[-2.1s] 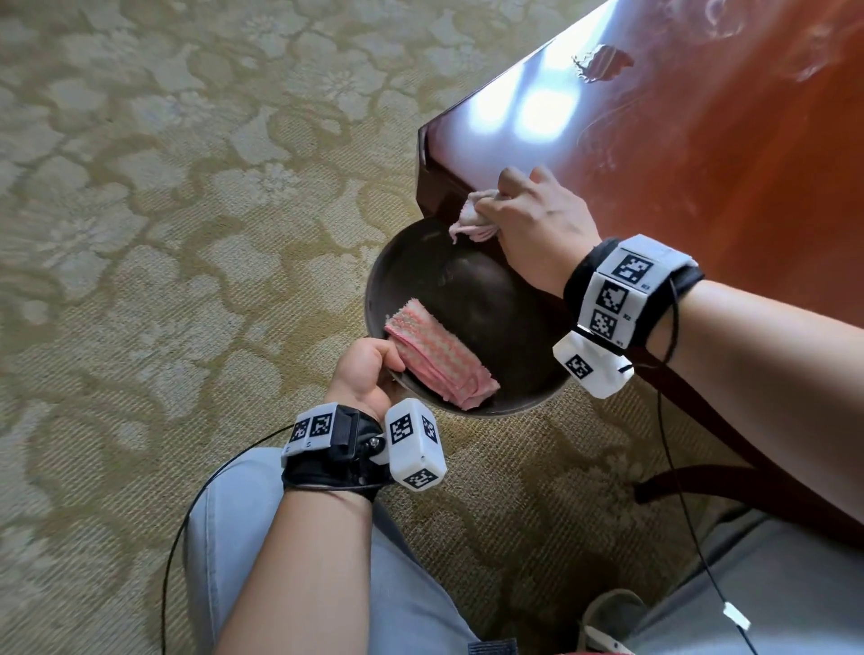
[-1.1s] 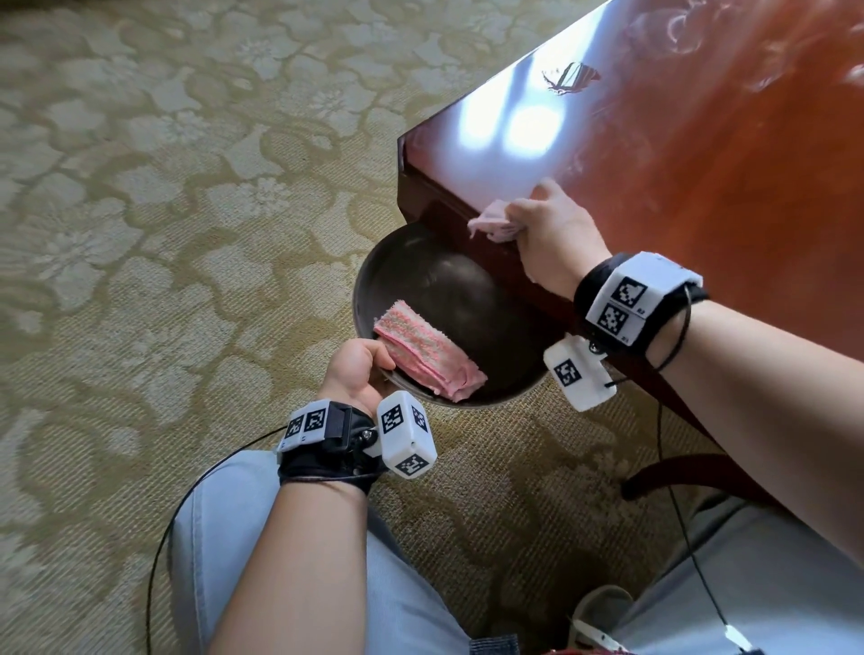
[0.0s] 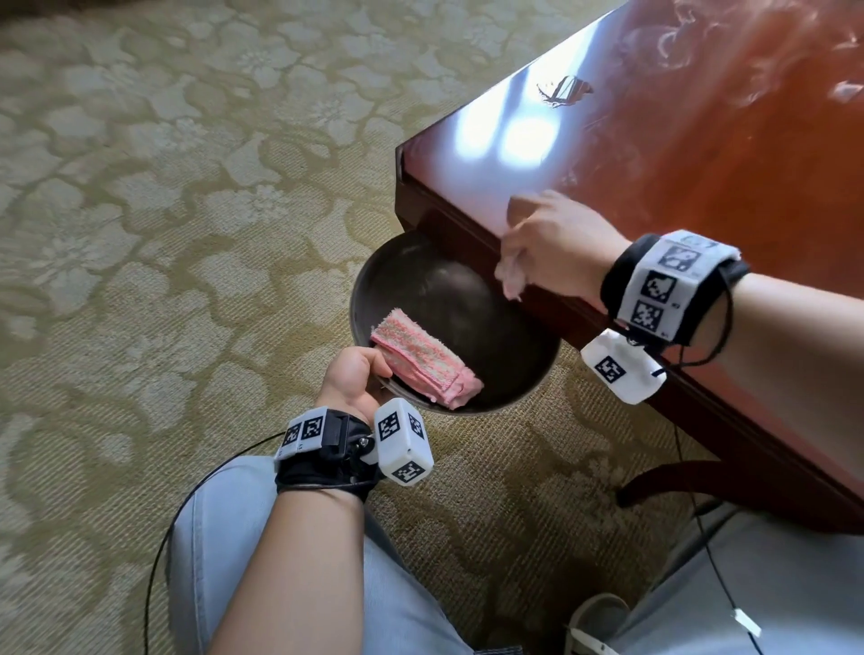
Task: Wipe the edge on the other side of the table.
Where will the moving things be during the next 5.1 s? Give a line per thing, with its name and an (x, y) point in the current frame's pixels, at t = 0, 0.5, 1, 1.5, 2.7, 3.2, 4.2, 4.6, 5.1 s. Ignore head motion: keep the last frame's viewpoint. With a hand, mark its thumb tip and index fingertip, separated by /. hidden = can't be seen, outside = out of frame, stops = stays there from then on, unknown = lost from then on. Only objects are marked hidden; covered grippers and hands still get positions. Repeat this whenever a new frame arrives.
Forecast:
round dark gray tray: (455, 319) (458, 320) (463, 320) (460, 322) (394, 356) (213, 167) hidden hidden outside
folded pink striped towel: (425, 359) (427, 360) (433, 359) (435, 360) (370, 406) (134, 307) hidden hidden outside
crumpled pale pink cloth: (512, 270) (502, 239) (496, 264) (477, 309) (410, 292) outside hidden hidden outside
left hand: (391, 376)/(398, 355) (393, 377)/(395, 359) (399, 376)/(406, 359) (400, 376)/(407, 358) (335, 433)/(347, 413) outside/(19, 362) unknown
right hand: (512, 282)/(507, 279) (536, 255)/(506, 244) (521, 271)/(515, 274) (502, 307)/(487, 315) (438, 294)/(413, 295) outside unknown

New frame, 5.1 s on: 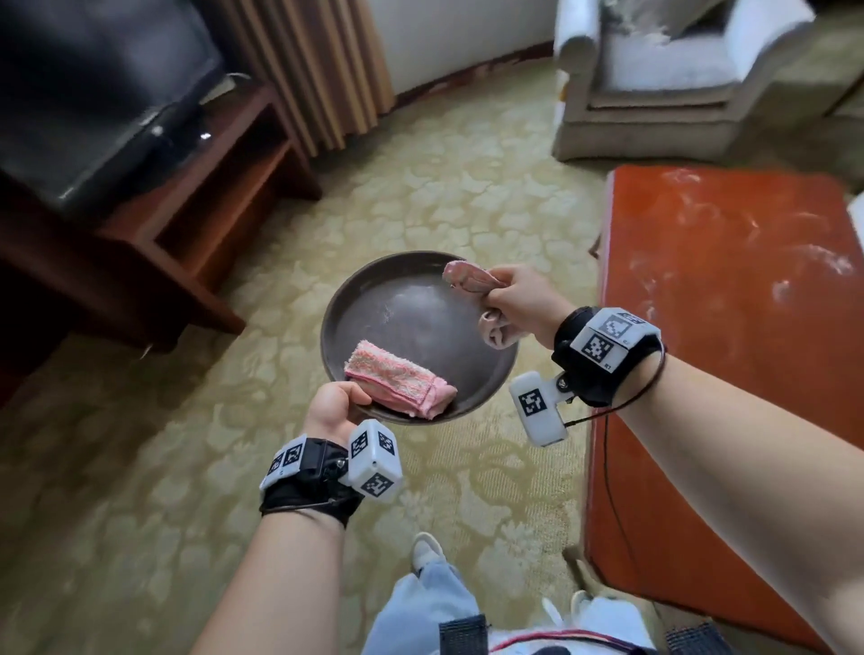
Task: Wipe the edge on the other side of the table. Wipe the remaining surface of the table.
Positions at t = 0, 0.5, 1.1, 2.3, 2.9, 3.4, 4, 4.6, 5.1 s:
round dark gray tray: (420, 338) (560, 253) (659, 168) (767, 286) (813, 347) (827, 375) (815, 344) (820, 331) (785, 290)
folded pink striped towel: (398, 380) (528, 279) (622, 184) (722, 285) (763, 341) (777, 365) (770, 338) (775, 330) (746, 294)
crumpled pale pink cloth: (477, 286) (651, 244) (755, 180) (752, 438) (752, 536) (740, 558) (724, 407) (751, 499) (737, 422)
left hand: (365, 410)/(378, 395) (495, 283)/(506, 282) (592, 183)/(591, 177) (698, 277)/(708, 272) (740, 329)/(746, 324) (755, 349)/(762, 344) (748, 325)/(755, 322) (746, 323)/(758, 319) (721, 290)/(732, 284)
right hand: (506, 308)/(473, 297) (663, 269)/(644, 248) (746, 194)/(748, 196) (734, 436)/(741, 435) (744, 536)/(753, 550) (728, 555)/(749, 575) (718, 414)/(732, 413) (737, 497)/(757, 507) (714, 421)/(750, 432)

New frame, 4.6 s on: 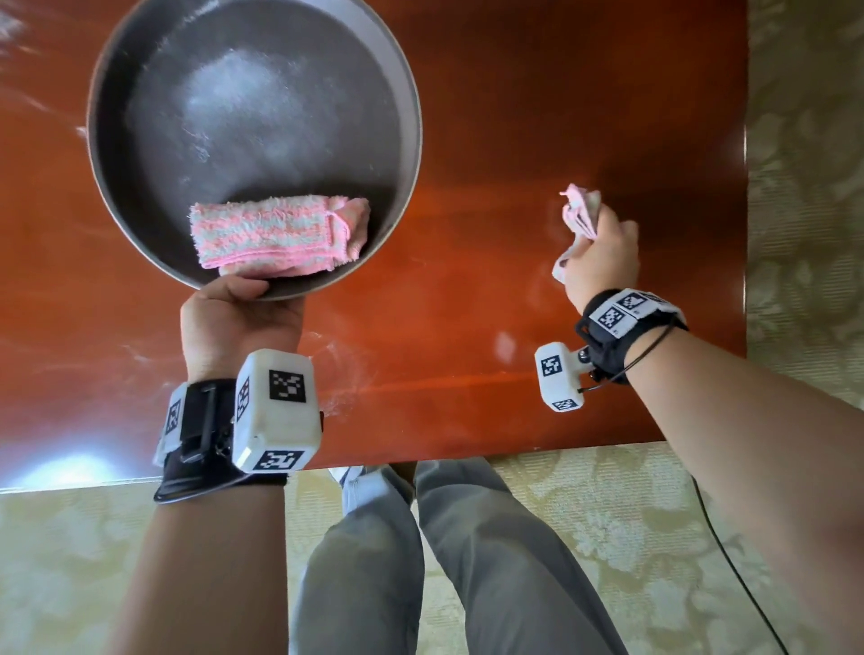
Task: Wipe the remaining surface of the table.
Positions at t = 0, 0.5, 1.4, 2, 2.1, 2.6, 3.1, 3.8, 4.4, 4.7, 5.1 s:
round dark gray tray: (254, 138) (124, 200) (8, 128) outside outside outside outside outside outside outside outside
folded pink striped towel: (277, 235) (169, 287) (71, 234) (63, 187) (48, 201) outside outside outside outside outside outside
crumpled pale pink cloth: (579, 220) (443, 233) (431, 193) (375, 178) (328, 215) (288, 217) (292, 184) (213, 242) (196, 214) (187, 338) (206, 174)
left hand: (271, 296)/(256, 282) (174, 341)/(147, 328) (64, 302)/(50, 280) (60, 246)/(48, 229) (52, 261)/(33, 244) outside (13, 351)/outside (7, 380)/outside (3, 402)/outside outside outside
right hand: (586, 242)/(588, 211) (453, 270)/(458, 213) (451, 214)/(439, 182) (401, 209)/(385, 162) (358, 239)/(333, 199) (321, 232)/(286, 193) (322, 206)/(291, 160) (245, 244)/(200, 224) (230, 223)/(198, 199) (215, 329)/(190, 324) (227, 183)/(194, 151)

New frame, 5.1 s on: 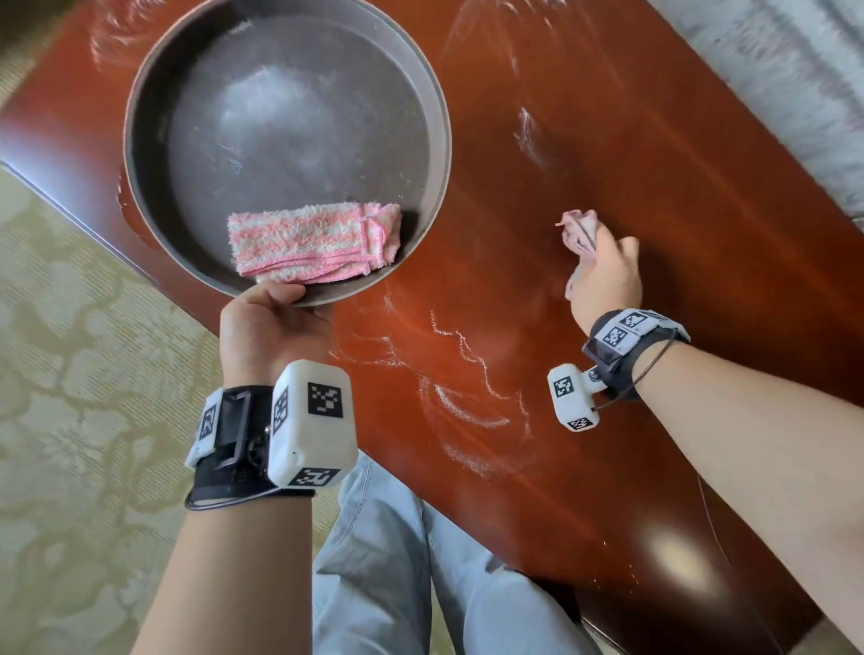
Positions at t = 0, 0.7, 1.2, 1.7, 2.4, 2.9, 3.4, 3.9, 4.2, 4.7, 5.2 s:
round dark gray tray: (288, 149) (169, 134) (154, 132) (123, 135) (56, 124) outside outside outside outside outside outside
folded pink striped towel: (313, 242) (215, 228) (198, 222) (173, 221) (115, 212) (44, 209) (34, 227) outside outside outside outside
crumpled pale pink cloth: (581, 238) (394, 308) (479, 175) (379, 234) (423, 146) (351, 145) (296, 284) (298, 180) (284, 179) (261, 305) (274, 249)
left hand: (306, 298)/(284, 277) (217, 287)/(183, 276) (202, 282)/(170, 275) (179, 280)/(150, 267) (119, 278)/(98, 264) (49, 268)/(36, 249) (53, 289)/(38, 263) (24, 310)/outside outside outside (20, 358)/outside
right hand: (590, 260)/(592, 218) (430, 319)/(400, 289) (501, 197)/(484, 164) (398, 238)/(387, 223) (451, 167)/(430, 138) (378, 155)/(355, 131) (337, 280)/(287, 274) (336, 173)/(298, 160) (312, 191)/(286, 171) (290, 304)/(250, 296) (298, 237)/(276, 234)

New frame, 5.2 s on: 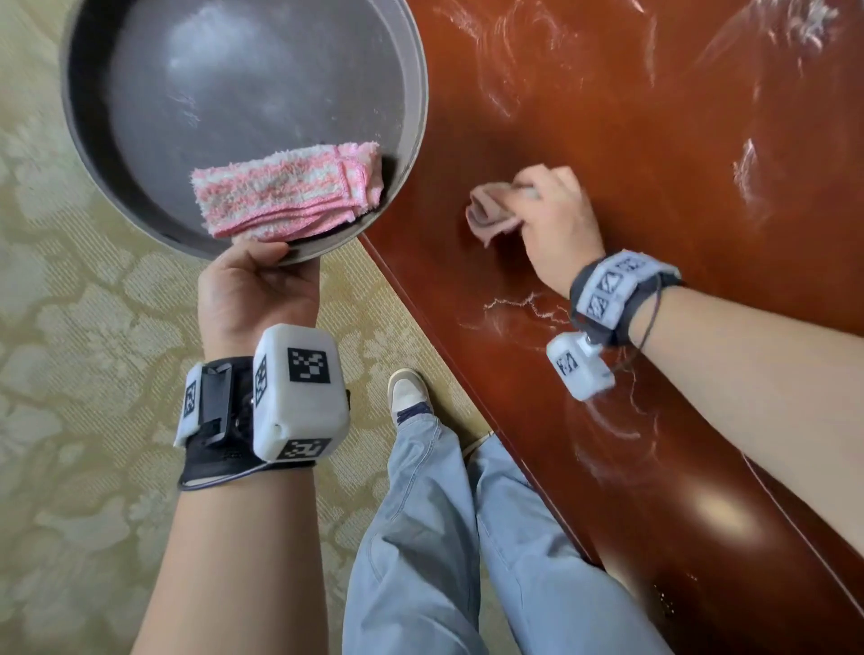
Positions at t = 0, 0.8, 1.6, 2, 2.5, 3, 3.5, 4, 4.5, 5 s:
round dark gray tray: (244, 81) (225, 110) (312, 128) (380, 110) (342, 80) (386, 61) (500, 113) (490, 37) (471, 29) (513, 86)
folded pink striped towel: (286, 192) (265, 210) (345, 234) (401, 216) (364, 184) (397, 172) (494, 212) (482, 144) (468, 133) (503, 189)
crumpled pale pink cloth: (493, 212) (406, 232) (488, 356) (519, 304) (527, 146) (497, 257) (571, 372) (655, 140) (557, 198) (554, 345)
left hand: (299, 261)/(265, 237) (266, 270)/(241, 236) (347, 296)/(320, 259) (396, 277)/(369, 246) (360, 242)/(332, 210) (389, 237)/(356, 222) (476, 277)/(444, 262) (463, 209)/(437, 194) (452, 193)/(423, 177) (482, 253)/(451, 239)
right hand: (530, 208)/(496, 196) (418, 238)/(407, 228) (519, 359)/(480, 360) (548, 302)/(519, 299) (552, 140)/(530, 129) (531, 266)/(494, 252) (611, 373)/(565, 363) (693, 155)/(666, 118) (584, 211)/(560, 191) (587, 353)/(552, 331)

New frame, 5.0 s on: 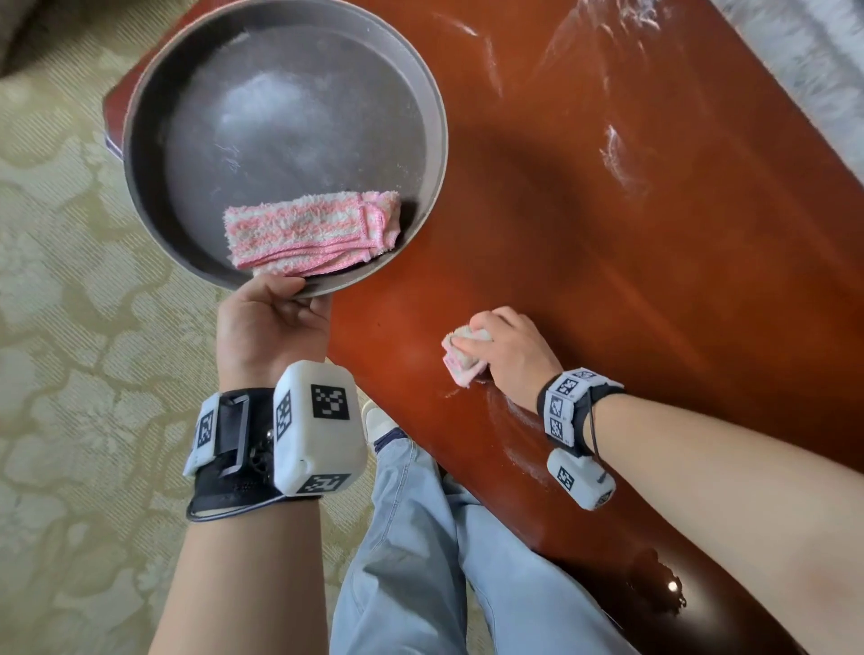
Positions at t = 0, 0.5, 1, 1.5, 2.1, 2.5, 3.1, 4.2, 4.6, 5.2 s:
round dark gray tray: (285, 146) (366, 166) (412, 158) (449, 132) (427, 126) (564, 127) (758, 246) (606, 150) (593, 142) (573, 166)
folded pink striped towel: (312, 232) (379, 249) (420, 238) (449, 227) (432, 215) (540, 224) (706, 311) (578, 232) (565, 230) (545, 249)
crumpled pale pink cloth: (464, 355) (582, 242) (533, 324) (565, 296) (496, 302) (550, 347) (785, 407) (650, 268) (557, 363) (566, 336)
left hand: (305, 293)/(274, 286) (369, 306)/(334, 300) (407, 294)/(375, 287) (437, 286)/(417, 261) (420, 272)/(398, 250) (516, 283)/(500, 248) (664, 354)/(670, 332) (550, 285)/(546, 261) (536, 284)/(535, 258) (517, 300)/(511, 279)
right hand: (498, 357)/(458, 342) (617, 249)/(587, 225) (564, 337)/(538, 308) (605, 311)/(572, 283) (521, 314)/(491, 292) (588, 351)/(554, 331) (786, 440)/(807, 403) (672, 294)/(658, 263) (588, 371)/(560, 347) (573, 346)/(571, 331)

